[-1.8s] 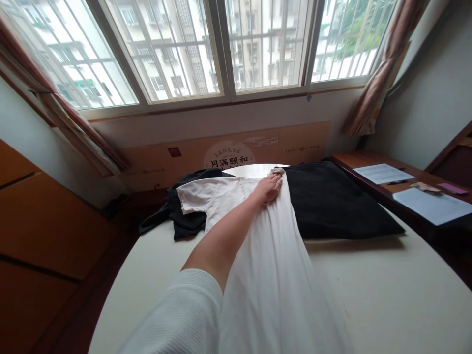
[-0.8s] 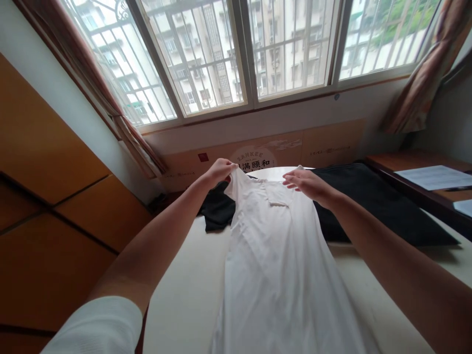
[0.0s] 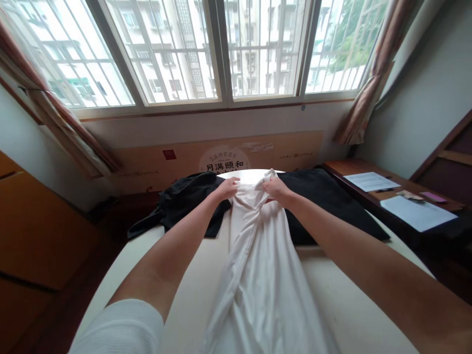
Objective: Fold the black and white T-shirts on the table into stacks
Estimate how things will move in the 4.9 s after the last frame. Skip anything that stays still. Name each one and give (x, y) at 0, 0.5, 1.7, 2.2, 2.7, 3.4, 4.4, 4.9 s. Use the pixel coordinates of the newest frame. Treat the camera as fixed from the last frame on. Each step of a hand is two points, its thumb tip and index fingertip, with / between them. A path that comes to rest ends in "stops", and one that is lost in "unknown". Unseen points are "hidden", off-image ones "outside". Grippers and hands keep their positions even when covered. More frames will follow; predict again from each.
white T-shirt: (260, 252) (266, 248) (270, 259) (268, 260) (268, 262) (266, 250) (253, 252) (243, 261)
left hand: (238, 193)/(242, 182) (235, 176)/(233, 175) unknown
right hand: (261, 187)/(260, 186) (269, 185)/(267, 183) (271, 188)/(271, 186) (272, 190)/(272, 189) (273, 188)/(273, 190) (274, 180)/(274, 182) (249, 177)/(251, 171) outside/(251, 310)

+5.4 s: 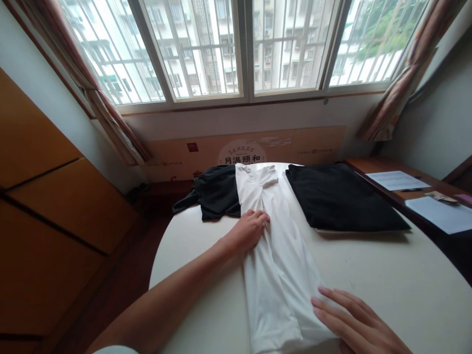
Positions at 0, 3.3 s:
white T-shirt: (271, 241) (273, 230)
left hand: (260, 227)/(269, 226) (262, 177)/(267, 173)
right hand: (339, 332)/(316, 317) (264, 289)/(259, 276)

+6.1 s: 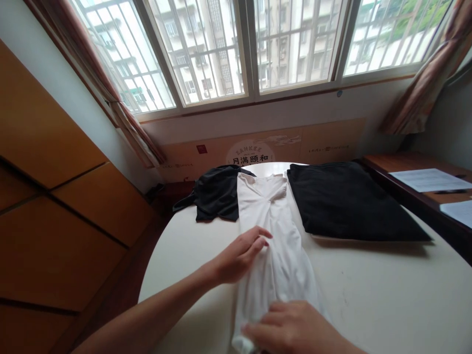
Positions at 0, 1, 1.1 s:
white T-shirt: (271, 246) (255, 231) (258, 232)
left hand: (264, 237)/(272, 241) (241, 228)/(251, 226) (243, 232)/(253, 232)
right hand: outside/(246, 351) (298, 222)/(267, 234) (292, 230)/(266, 236)

